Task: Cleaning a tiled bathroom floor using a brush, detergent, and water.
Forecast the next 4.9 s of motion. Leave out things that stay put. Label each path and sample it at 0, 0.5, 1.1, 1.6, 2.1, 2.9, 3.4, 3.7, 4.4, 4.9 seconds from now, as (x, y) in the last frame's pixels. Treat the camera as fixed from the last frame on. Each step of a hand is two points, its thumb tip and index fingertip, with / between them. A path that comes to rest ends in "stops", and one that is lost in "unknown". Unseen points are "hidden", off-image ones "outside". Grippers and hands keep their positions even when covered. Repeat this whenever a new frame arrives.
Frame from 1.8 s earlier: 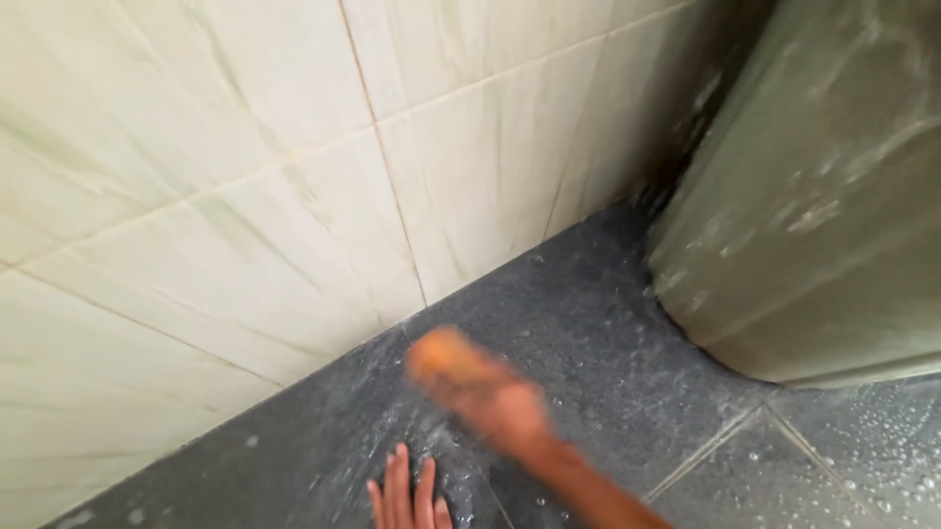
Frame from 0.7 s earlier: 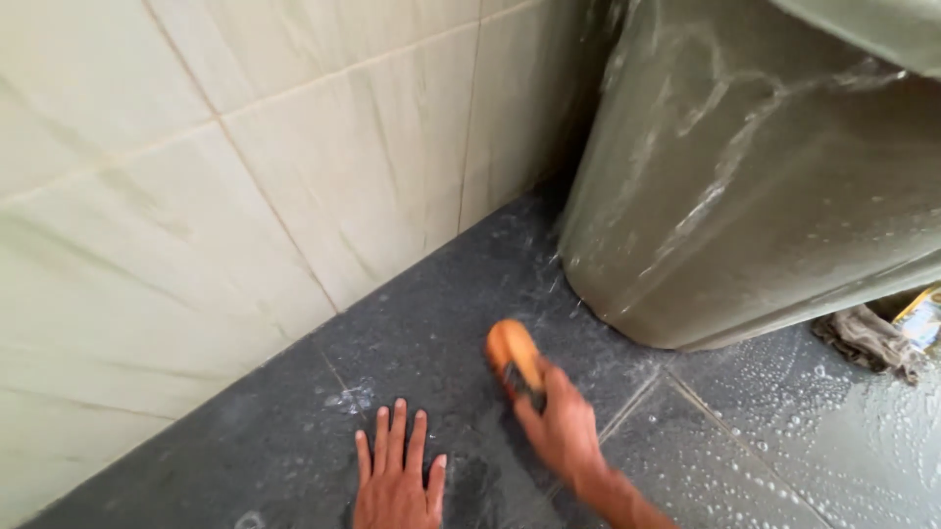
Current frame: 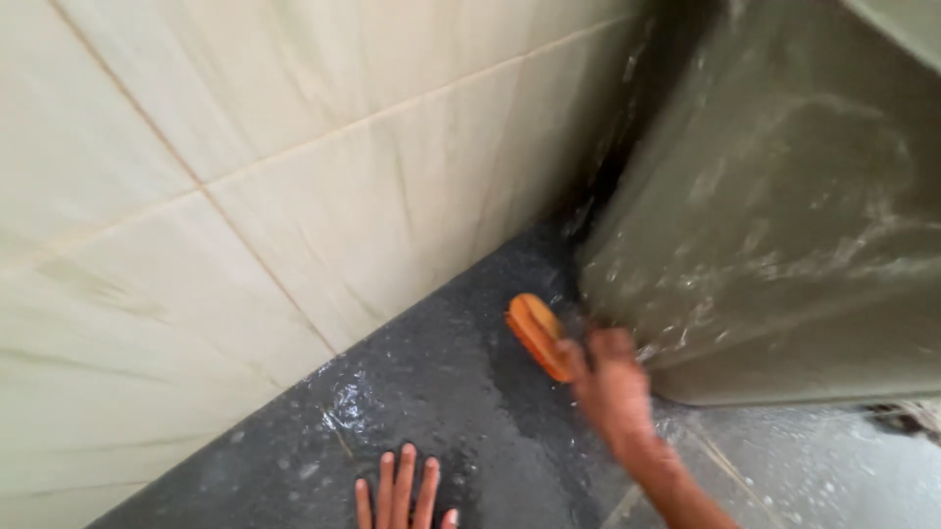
orange scrub brush: (540, 336) (549, 345) (549, 345) (549, 345) (549, 345) (546, 376) (517, 416) (507, 432) (507, 432) (487, 439)
dark scouring pad: (575, 332) (558, 273) (530, 267) stops
left hand: (451, 503)/(428, 459) (454, 494)/(432, 450) (450, 497)/(431, 451) (401, 506)/(378, 465) outside/(370, 518) outside outside/(468, 510) outside/(469, 505) outside/(460, 499) outside
right hand: (556, 355)/(576, 324) (559, 264)/(555, 266) (506, 307)/(505, 286) (370, 439)/(351, 410) outside/(371, 489) (534, 417)/(560, 380) (540, 407)/(555, 369) (596, 341)/(581, 331) (636, 265)/(618, 290) (498, 496)/(485, 440)

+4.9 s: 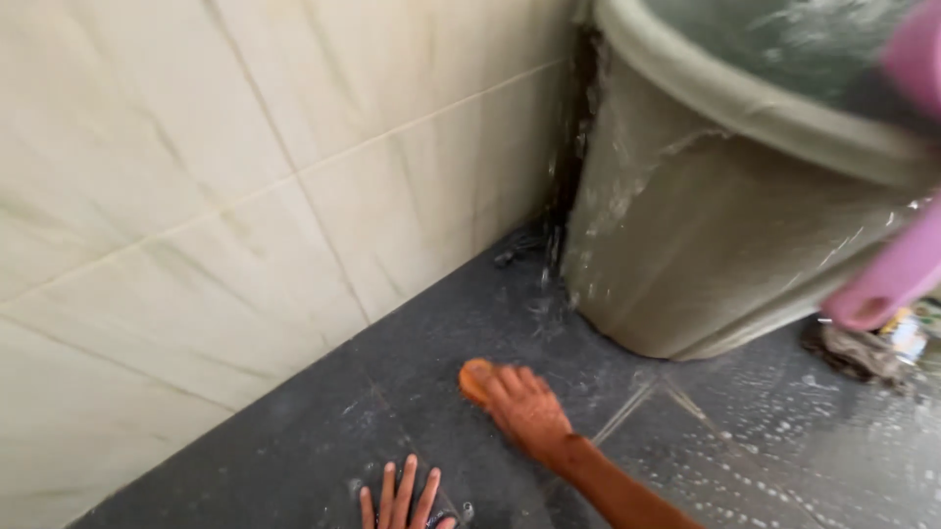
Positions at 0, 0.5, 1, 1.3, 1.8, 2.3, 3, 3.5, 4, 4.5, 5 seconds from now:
orange scrub brush: (482, 382) (555, 335) stops
pink plastic water dipper: (912, 220) (912, 220) (912, 220) (912, 220) (912, 220) (912, 220) (912, 220) (912, 220) (912, 220) (912, 220) (888, 111)
left hand: (451, 512)/(432, 470) (458, 450)/(444, 407) (310, 432)/(279, 409) (411, 430)/(395, 395) (262, 516)/(228, 488) outside outside outside/(356, 518) (427, 439)/(411, 439) (731, 145)/(656, 137) outside/(820, 104)
right hand: (486, 411)/(473, 367) (456, 405)/(456, 365) (436, 368)/(443, 330) (438, 371)/(439, 334) (439, 374)/(440, 335) (433, 369)/(434, 332) outside (436, 526)/(415, 494) (484, 343)/(473, 354) (827, 122)/(771, 117) (790, 229)/(769, 253)

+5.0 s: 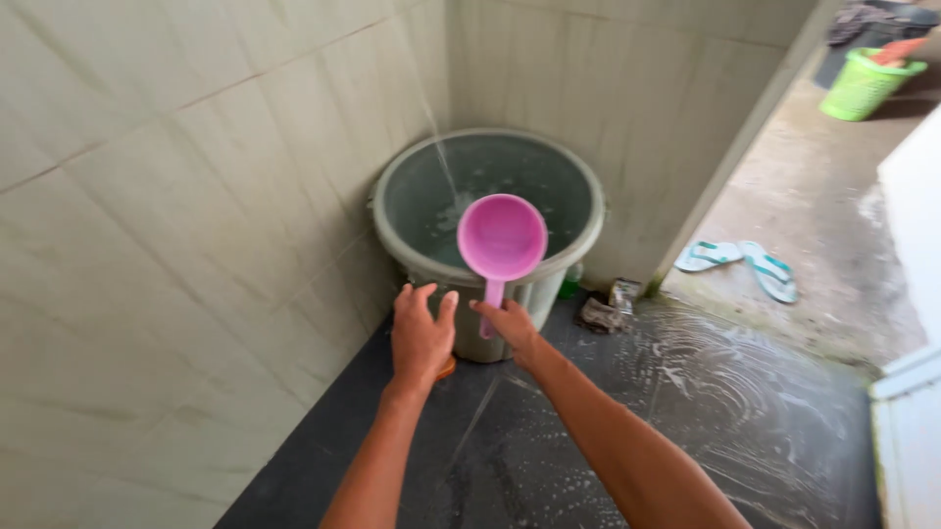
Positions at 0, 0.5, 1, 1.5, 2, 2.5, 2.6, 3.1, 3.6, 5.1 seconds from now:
pink plastic water dipper: (501, 240) (503, 196) (467, 204) (411, 239) (421, 221) (509, 223) (538, 218) (643, 232) (640, 302) (645, 340)
left hand: (453, 296)/(430, 285) (430, 295)/(410, 287) (417, 303)/(397, 295) (381, 319)/(361, 317) (347, 341)/(331, 341) (435, 316)/(420, 318) (459, 312)/(443, 313) (526, 318)/(510, 319) (550, 344)/(534, 343) (604, 405)/(594, 374)
right hand: (475, 304)/(483, 309) (500, 252)/(519, 240) (480, 224)/(485, 237) (430, 267)/(445, 280) (437, 259)/(444, 268) (533, 263)/(546, 277) (564, 262)/(573, 273) (666, 271)/(669, 279) (658, 335)/(657, 340) (653, 374)/(659, 369)

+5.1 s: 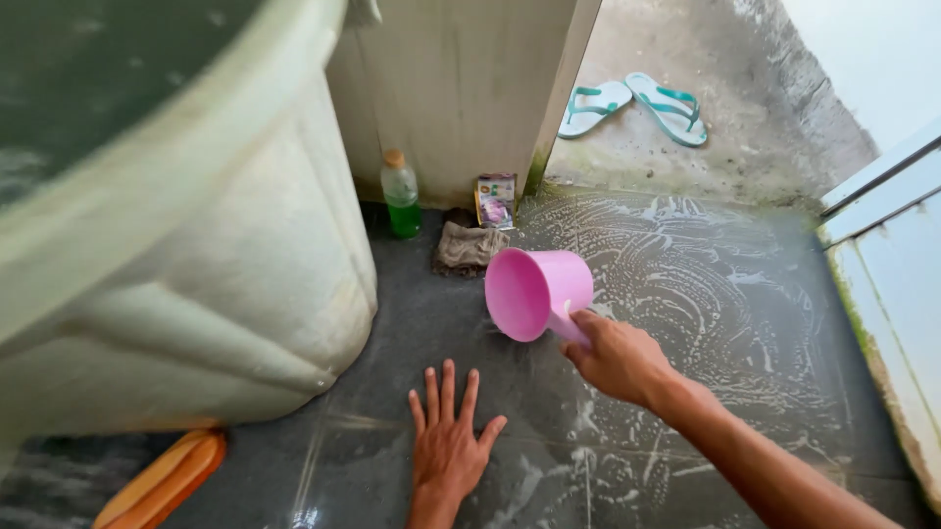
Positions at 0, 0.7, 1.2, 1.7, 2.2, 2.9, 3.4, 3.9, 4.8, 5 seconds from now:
pink plastic water dipper: (538, 292) (593, 223) (669, 1) outside outside hidden (703, 358) (857, 378) outside outside
left hand: (501, 419)/(471, 368) (475, 396)/(452, 353) (470, 390)/(447, 354) (463, 402)/(435, 369) (405, 452)/(394, 402) (241, 423)/(240, 305) (496, 468)/(478, 366) (676, 436)/(662, 330) (785, 448)/(769, 310) (783, 448)/(769, 307)
right hand: (567, 349)/(572, 332) (622, 310)/(622, 271) (717, 186)/(742, 128) outside (40, 79)/(92, 65) unknown

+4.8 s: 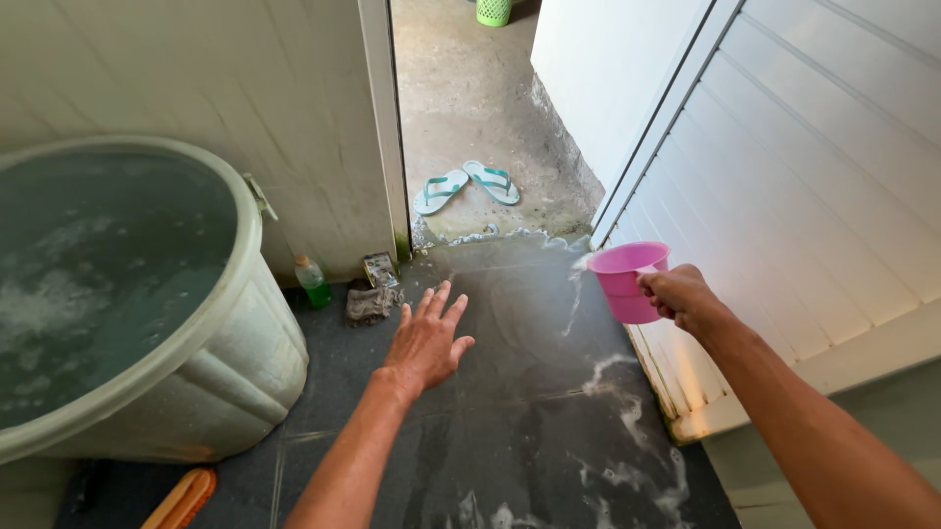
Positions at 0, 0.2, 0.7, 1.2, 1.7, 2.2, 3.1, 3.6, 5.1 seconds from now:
pink plastic water dipper: (631, 281) (641, 279) (630, 334) (626, 341) (617, 346) (317, 225) (6, 256) outside outside
left hand: (470, 341)/(462, 296) (467, 341)/(460, 295) (446, 367)/(437, 317) (423, 408)/(416, 353) (419, 409)/(412, 354) (350, 413)/(339, 358) outside outside outside
right hand: (639, 278)/(646, 290) (645, 276)/(650, 285) (642, 335)/(647, 346) (649, 383)/(652, 373) (663, 411)/(659, 387) (379, 328)/(394, 274) (75, 344)/(102, 305) (83, 350)/(72, 305) outside

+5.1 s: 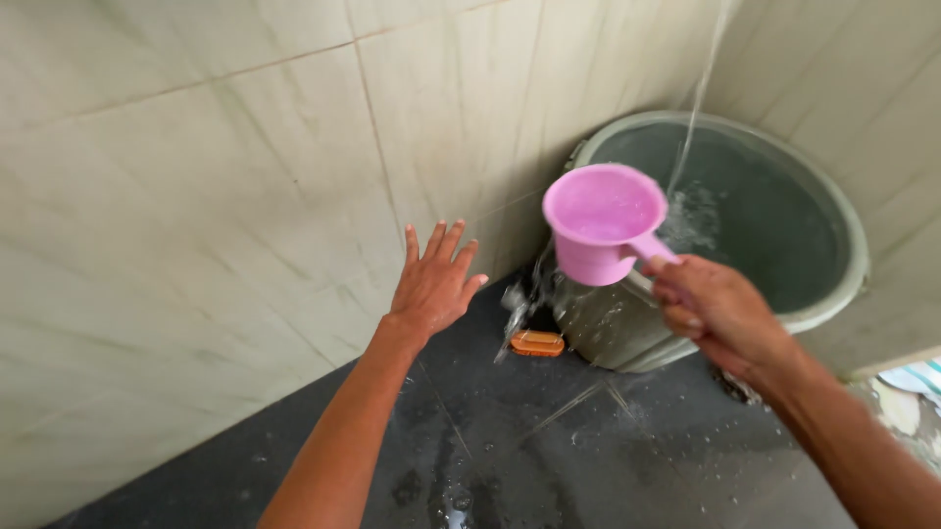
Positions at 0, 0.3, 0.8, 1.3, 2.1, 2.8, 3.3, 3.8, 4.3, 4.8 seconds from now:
pink plastic water dipper: (603, 220) (516, 276) (500, 326) (387, 304) (332, 346) (369, 363) (317, 385) (256, 423) (213, 458) outside
left hand: (482, 278)/(470, 245) (445, 290)/(431, 258) (406, 306)/(384, 273) (308, 316)/(279, 282) (205, 319)/(105, 281) (180, 403)/(117, 371) (191, 473)/(136, 450) outside outside outside
right hand: (666, 266)/(650, 278) (561, 299)/(566, 314) (536, 343)/(546, 357) (429, 322)/(433, 331) (375, 354)/(379, 359) (405, 362)/(420, 375) (357, 392)/(365, 389) (308, 413)/(315, 410) (265, 442)/(275, 437) outside

